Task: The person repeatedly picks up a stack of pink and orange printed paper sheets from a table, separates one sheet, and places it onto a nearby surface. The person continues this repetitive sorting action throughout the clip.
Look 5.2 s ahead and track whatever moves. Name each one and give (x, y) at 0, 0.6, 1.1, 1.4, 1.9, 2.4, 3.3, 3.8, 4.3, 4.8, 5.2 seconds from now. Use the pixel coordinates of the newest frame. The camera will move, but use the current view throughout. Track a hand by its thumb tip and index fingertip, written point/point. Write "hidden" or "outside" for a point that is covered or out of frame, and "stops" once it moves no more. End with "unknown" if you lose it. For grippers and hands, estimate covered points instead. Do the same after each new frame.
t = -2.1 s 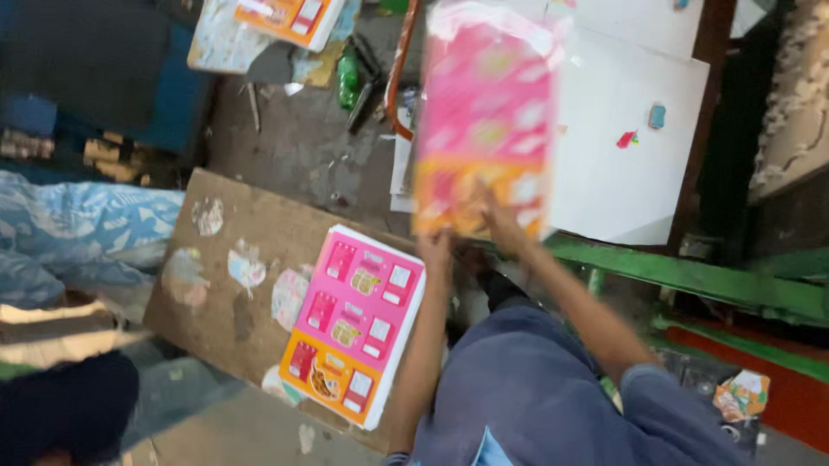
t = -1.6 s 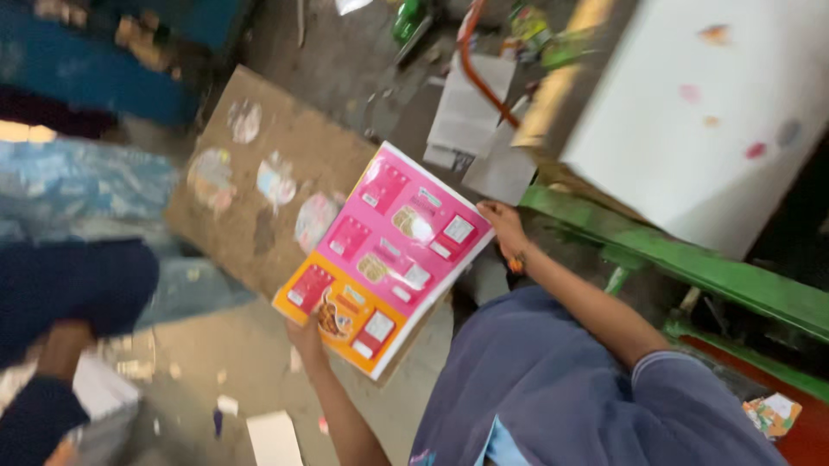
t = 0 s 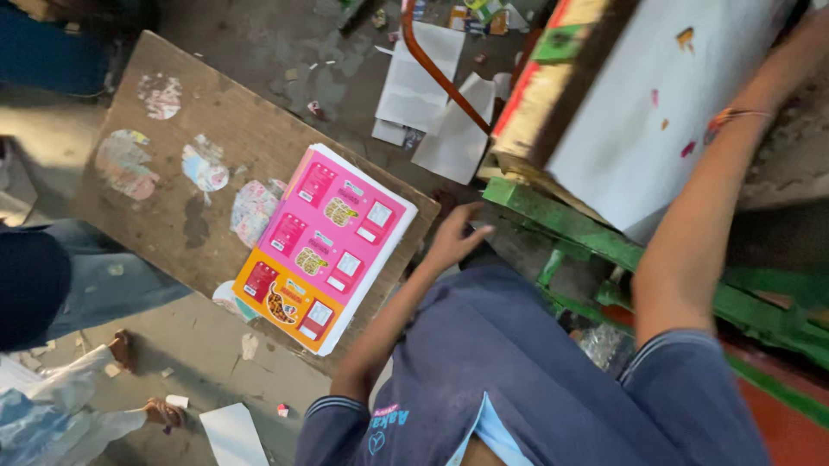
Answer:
pink and orange printed sheet: hidden (602, 87) (602, 87) (602, 87) (602, 87) (602, 87) (318, 242) (302, 247) (316, 249) stops
pink and orange printed sheet: hidden hidden hidden hidden hidden hidden hidden hidden hidden (757, 53) (470, 123)
left hand: (489, 227)/(480, 201) (370, 270)/(348, 267) (335, 335)/(299, 346) (327, 337)/(295, 348) (346, 303)/(315, 305) (493, 222)/(485, 196) (264, 305)/(241, 305) (264, 296)/(237, 308) (387, 237)/(366, 226) (491, 215)/(487, 193) (407, 190)/(395, 179)
right hand: (725, 3)/outside (437, 284)/(430, 254) (398, 235)/(390, 196) (394, 224)/(391, 199) (408, 256)/(404, 222) unknown

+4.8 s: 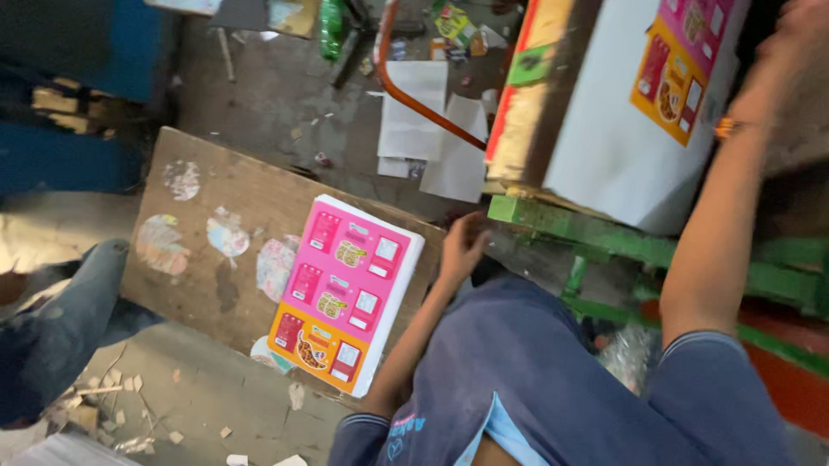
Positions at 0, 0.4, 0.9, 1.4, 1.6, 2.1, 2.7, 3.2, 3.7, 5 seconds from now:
pink and orange printed sheet: (694, 28) (444, 152) (322, 298) (323, 309) (325, 305) (333, 300) (333, 300) hidden hidden hidden
pink and orange printed sheet: hidden (562, 4) hidden hidden hidden hidden (471, 157) (343, 324) (332, 312) (331, 306)
left hand: (487, 230)/(479, 211) (403, 224)/(391, 216) (306, 363)/(281, 365) (311, 359)/(284, 380) (313, 357)/(292, 374) (432, 259)/(414, 245) (420, 216)/(407, 202) (297, 371)/(274, 372) (303, 363)/(277, 387) (390, 308)/(350, 307)

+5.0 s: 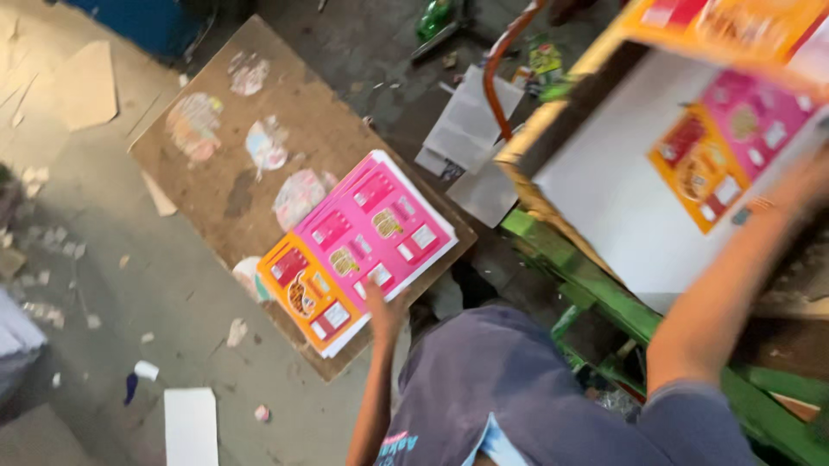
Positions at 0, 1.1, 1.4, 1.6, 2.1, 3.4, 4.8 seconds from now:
pink and orange printed sheet: (749, 127) (360, 259) (360, 258) (359, 253) (359, 253) hidden hidden
pink and orange printed sheet: (738, 26) hidden hidden hidden hidden (350, 246) (353, 247)
left hand: (410, 281)/(372, 263) (299, 294)/(269, 284) (350, 290)/(316, 269) (404, 295)/(388, 261) (405, 299)/(388, 261) (297, 287)/(262, 287) (439, 279)/(417, 260)
right hand: (754, 129)/(797, 102) (429, 220)/(435, 212) (430, 217)/(442, 203) (444, 226)/(459, 205) outside (436, 228)/(444, 208) unknown

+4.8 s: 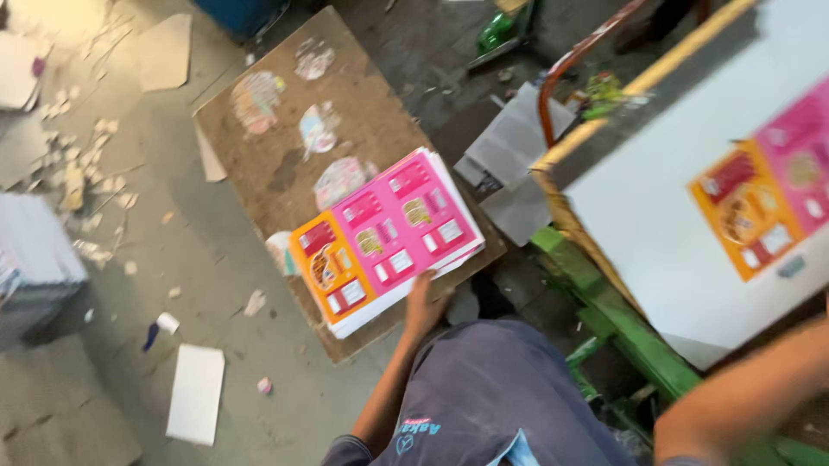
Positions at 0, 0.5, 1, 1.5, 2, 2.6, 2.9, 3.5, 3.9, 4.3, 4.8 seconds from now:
pink and orange printed sheet: (797, 171) (534, 214) (386, 243) (382, 247) (386, 241) (385, 235) (383, 232) (388, 246) (389, 248) (398, 247) (430, 240)
left hand: (457, 284)/(438, 262) (442, 227)/(433, 212) (319, 263)/(304, 264) (344, 289)/(291, 292) (366, 329)/(319, 307) (316, 264)/(308, 275) (320, 255)/(297, 265) (380, 195)/(355, 173) (384, 191)/(365, 183) (389, 187)/(363, 173) (565, 246)/(559, 230)

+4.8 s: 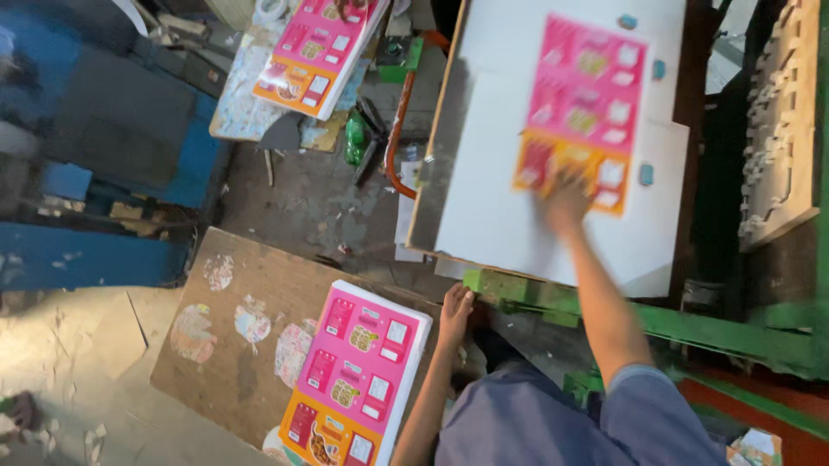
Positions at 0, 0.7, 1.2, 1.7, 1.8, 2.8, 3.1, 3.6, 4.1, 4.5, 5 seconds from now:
pink and orange printed sheet: (583, 114) (352, 376) (341, 344) (345, 352) (346, 358) (348, 374) stops
pink and orange printed sheet: hidden hidden hidden hidden hidden (651, 121) (651, 121) (651, 121) (651, 121) (651, 121) (409, 251)
left hand: (466, 287)/(458, 275) (332, 390)/(319, 383) (310, 443)/(290, 449) (344, 430)/(335, 443) (341, 434)/(331, 453) (359, 446)/(332, 459) (385, 457)/outside (378, 458)/(352, 461) (416, 338)/(401, 326) (488, 296)/(479, 277) (379, 331)/(365, 327)
right hand: (532, 166)/(546, 158) (417, 306)/(421, 287) (384, 305)/(387, 286) (342, 284)/(352, 270) (353, 292)/(363, 282) (409, 341)/(395, 293) (402, 313)/(387, 295) (404, 313)/(383, 296) (449, 360)/(444, 318) (742, 130)/(761, 115) (504, 295)/(507, 298)

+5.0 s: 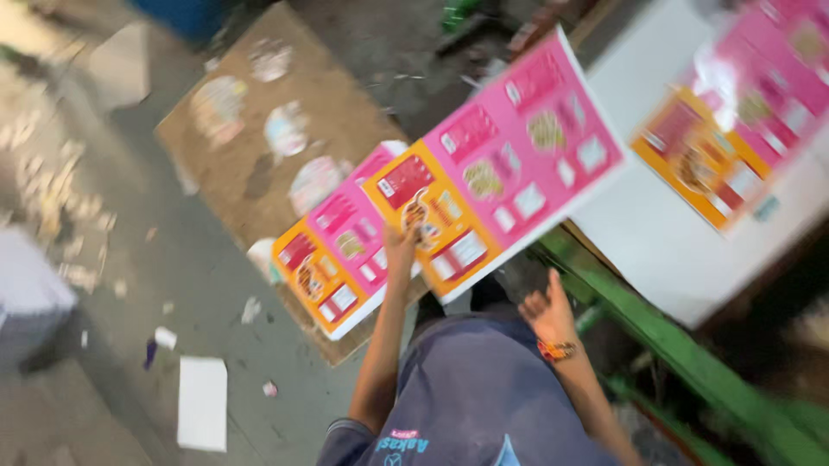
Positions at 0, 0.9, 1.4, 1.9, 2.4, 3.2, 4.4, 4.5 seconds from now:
pink and orange printed sheet: (495, 168) (361, 243) (365, 244) (365, 244) (365, 244) hidden hidden hidden
pink and orange printed sheet: (751, 104) (751, 104) (751, 104) (751, 104) (511, 137) (346, 246) (360, 240) (360, 240)
pink and orange printed sheet: hidden hidden hidden hidden (721, 87) (721, 87) (721, 87) (666, 110)
left hand: (419, 225)/(407, 214) (303, 279)/(263, 289) (370, 255)/(343, 248) (505, 243)/(501, 228) (458, 211)/(444, 194) (293, 279)/(263, 274) (420, 273)/(400, 246) (450, 265)/(428, 236)
right hand: (555, 262)/(550, 264) (426, 224)/(441, 206) (457, 253)/(464, 234) outside (557, 224)/(534, 219) (430, 215)/(444, 199) unknown

